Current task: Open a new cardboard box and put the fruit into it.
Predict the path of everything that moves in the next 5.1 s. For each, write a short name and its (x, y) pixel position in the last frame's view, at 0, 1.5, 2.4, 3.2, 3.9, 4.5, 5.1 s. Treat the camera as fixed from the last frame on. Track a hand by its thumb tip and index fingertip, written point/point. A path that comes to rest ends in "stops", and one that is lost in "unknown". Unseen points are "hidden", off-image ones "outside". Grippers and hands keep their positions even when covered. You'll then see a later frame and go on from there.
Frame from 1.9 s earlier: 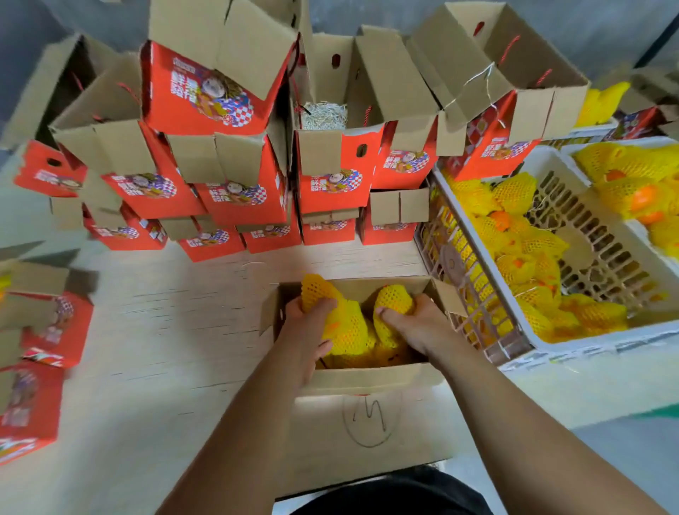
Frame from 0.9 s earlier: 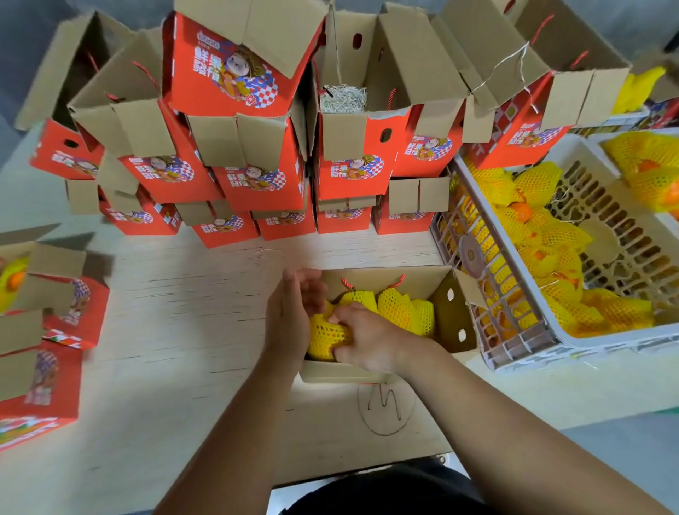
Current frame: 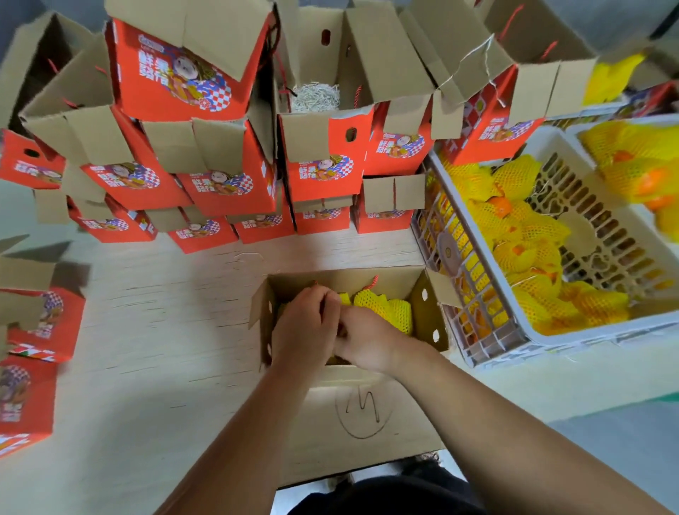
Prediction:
fruit in yellow foam net: hidden (526, 224) (540, 199) (350, 312) (339, 315) (362, 343) (362, 343)
fruit in yellow foam net: hidden hidden (556, 222) (389, 308) (377, 317) (388, 324) (400, 332)
left hand: (331, 292)/(336, 305) (517, 243)/(505, 201) (549, 207)/(513, 196) (357, 300)/(342, 285) (374, 350)/(354, 318) (520, 238)/(525, 232) (495, 242)/(498, 229)
right hand: (322, 337)/(327, 333) (501, 241)/(489, 224) (557, 206)/(548, 210) (369, 302)/(376, 285) (391, 339)/(393, 311) (534, 260)/(534, 247) (487, 267)/(490, 244)

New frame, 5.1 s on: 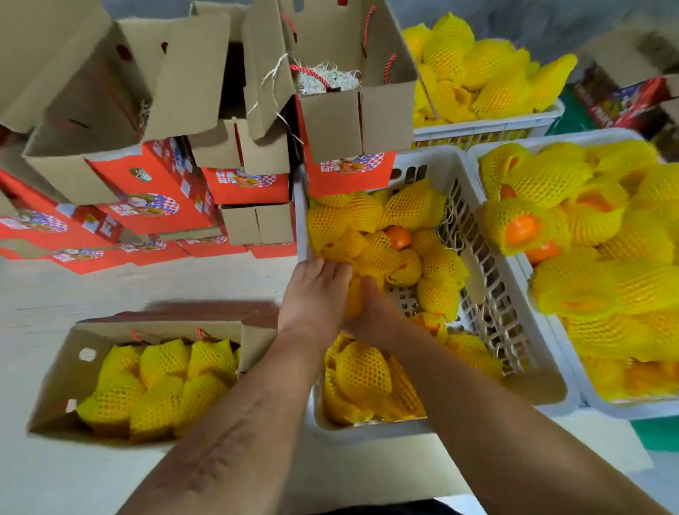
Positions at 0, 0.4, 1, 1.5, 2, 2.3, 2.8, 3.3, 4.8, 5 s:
fruit in yellow foam net: (353, 297) (370, 275) (363, 285) (365, 276) (363, 285) (364, 288) (350, 267) (112, 330) (107, 366) (107, 366)
fruit in yellow foam net: (414, 205) (414, 205) (414, 205) (414, 205) (414, 205) (408, 203) (409, 228) (170, 325) (166, 358) (166, 358)
left hand: (338, 292)/(347, 275) (367, 296)/(345, 293) (367, 309)/(350, 253) (363, 289)/(359, 259) (377, 308)/(362, 263) (379, 307)/(357, 269) (369, 281)/(341, 243) (94, 310)/(119, 281) (193, 325)/(209, 331) (308, 303)/(324, 310)
right hand: (334, 319)/(354, 287) (357, 280)/(366, 265) (358, 275)/(360, 257) (362, 277)/(364, 251) (369, 267)/(364, 244) (415, 222)/(408, 182) (384, 246)/(409, 220) (173, 306)/(146, 301) (216, 326)/(207, 308) (326, 302)/(323, 289)

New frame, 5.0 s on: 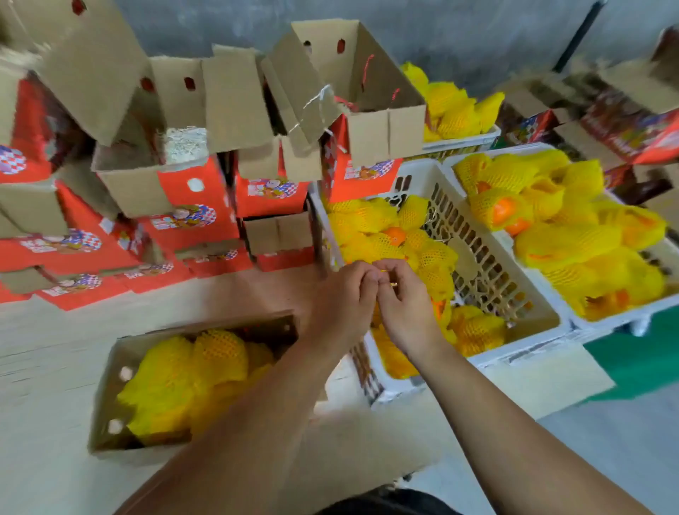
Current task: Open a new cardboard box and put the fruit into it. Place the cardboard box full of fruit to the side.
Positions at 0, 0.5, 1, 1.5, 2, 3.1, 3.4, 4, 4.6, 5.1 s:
red cardboard fruit box: (196, 388) (196, 388) (196, 388) (196, 388) (196, 388) (200, 391) (104, 429) outside outside outside
fruit in yellow foam net: hidden hidden (397, 267) (380, 244) (262, 317) outside stops
left hand: (373, 274)/(380, 282) (382, 252)/(373, 262) (385, 252)/(372, 266) (375, 233)/(389, 234) (205, 323)/(213, 325) (112, 401)/(97, 360) outside outside outside outside
right hand: (380, 275)/(374, 267) (401, 284)/(406, 248) (399, 277)/(414, 249) (387, 237)/(385, 230) (236, 325)/(255, 312) (185, 402)/(203, 363) (166, 385)/(159, 348) outside outside outside

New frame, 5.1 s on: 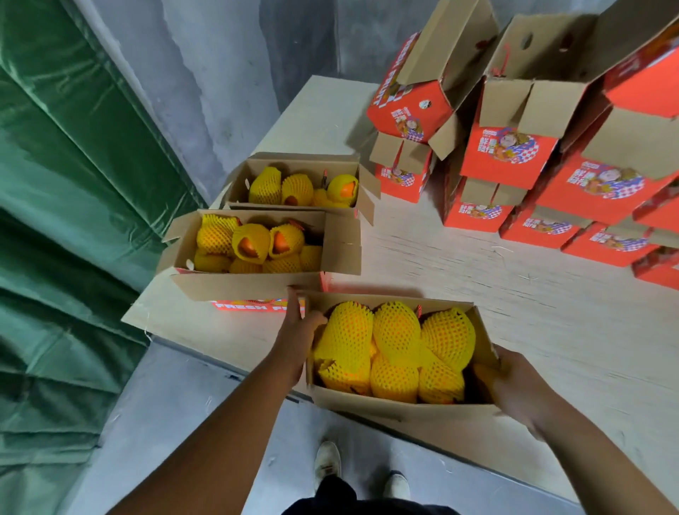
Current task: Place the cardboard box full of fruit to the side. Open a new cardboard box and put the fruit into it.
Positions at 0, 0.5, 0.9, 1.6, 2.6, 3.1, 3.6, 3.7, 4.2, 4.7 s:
red cardboard fruit box: (398, 356) (343, 381) (259, 337) (261, 312) (319, 306) stops
red cardboard fruit box: (647, 64) (647, 64) (647, 64) (647, 64) outside outside outside outside (616, 377) outside
left hand: (328, 315)/(306, 284) (249, 354)/(267, 346) (175, 292)/(180, 283) (200, 247)/(194, 235) outside outside outside outside outside outside
right hand: (473, 358)/(463, 365) (422, 356)/(408, 359) (327, 325)/(320, 311) (314, 294)/(323, 289) outside outside outside outside outside outside

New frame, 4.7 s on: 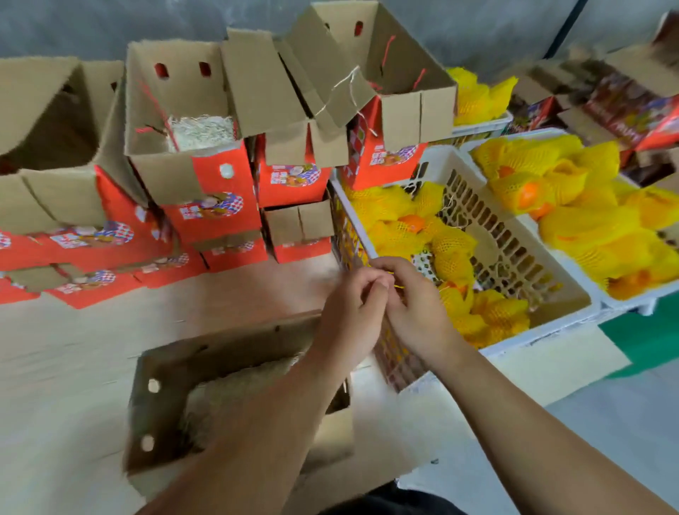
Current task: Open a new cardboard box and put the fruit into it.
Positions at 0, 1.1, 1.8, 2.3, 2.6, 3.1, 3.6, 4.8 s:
fruit in yellow foam net: hidden (430, 245) (429, 251) (421, 232) (291, 286) (225, 377) (216, 388) (216, 388)
fruit in yellow foam net: hidden (472, 283) (445, 302) (458, 257) (352, 302) (251, 379) hidden (261, 379)
left hand: (384, 281)/(397, 281) (460, 274)/(414, 240) (450, 269)/(411, 241) (446, 233)/(407, 221) (313, 279)/(282, 268) (226, 364)/(233, 368) (235, 341)/(245, 331) (422, 238)/(415, 247)
right hand: (383, 280)/(372, 263) (445, 257)/(437, 228) (450, 315)/(435, 280) (468, 209)/(447, 239) (353, 295)/(337, 268) (253, 376)/(246, 367) (239, 352)/(233, 350) (443, 283)/(455, 262)

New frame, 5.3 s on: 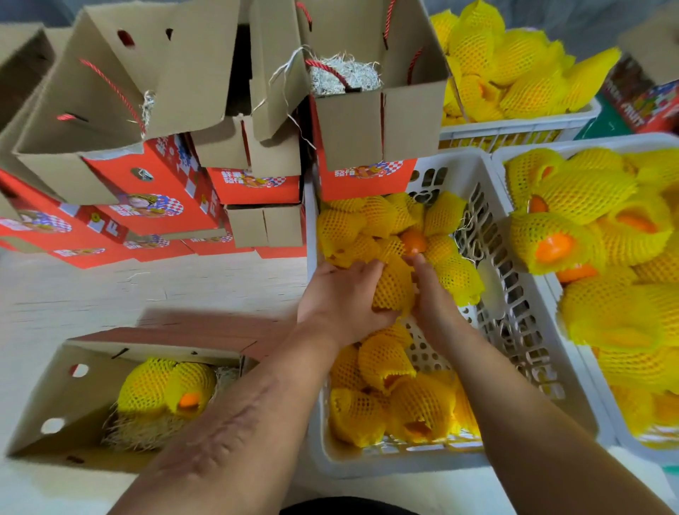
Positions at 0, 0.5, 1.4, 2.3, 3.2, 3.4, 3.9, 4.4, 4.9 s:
red cardboard fruit box: (133, 401) (133, 401) (133, 401) (133, 401) (89, 446) (76, 473) (129, 424) stops
fruit in yellow foam net: (392, 284) (393, 274) (349, 259) (112, 383) (117, 433) (155, 469) (144, 447) (134, 427) (134, 427)
fruit in yellow foam net: (459, 279) (444, 291) (395, 286) (223, 396) (219, 389) stops
left hand: (404, 311)/(380, 268) (407, 299)/(373, 261) (344, 286)/(315, 234) (84, 371)/(105, 352) outside/(12, 392) outside/(1, 425) (48, 409)/(64, 401) (246, 348)/(254, 351) (380, 301)/(378, 306)
right hand: (410, 258)/(391, 259) (447, 320)/(452, 288) (367, 280)/(381, 266) (178, 359)/(222, 360) (86, 445)/(114, 430) (121, 455)/(137, 432) (77, 445)/(79, 432) (241, 369)/(238, 362) (355, 365)/(370, 328)

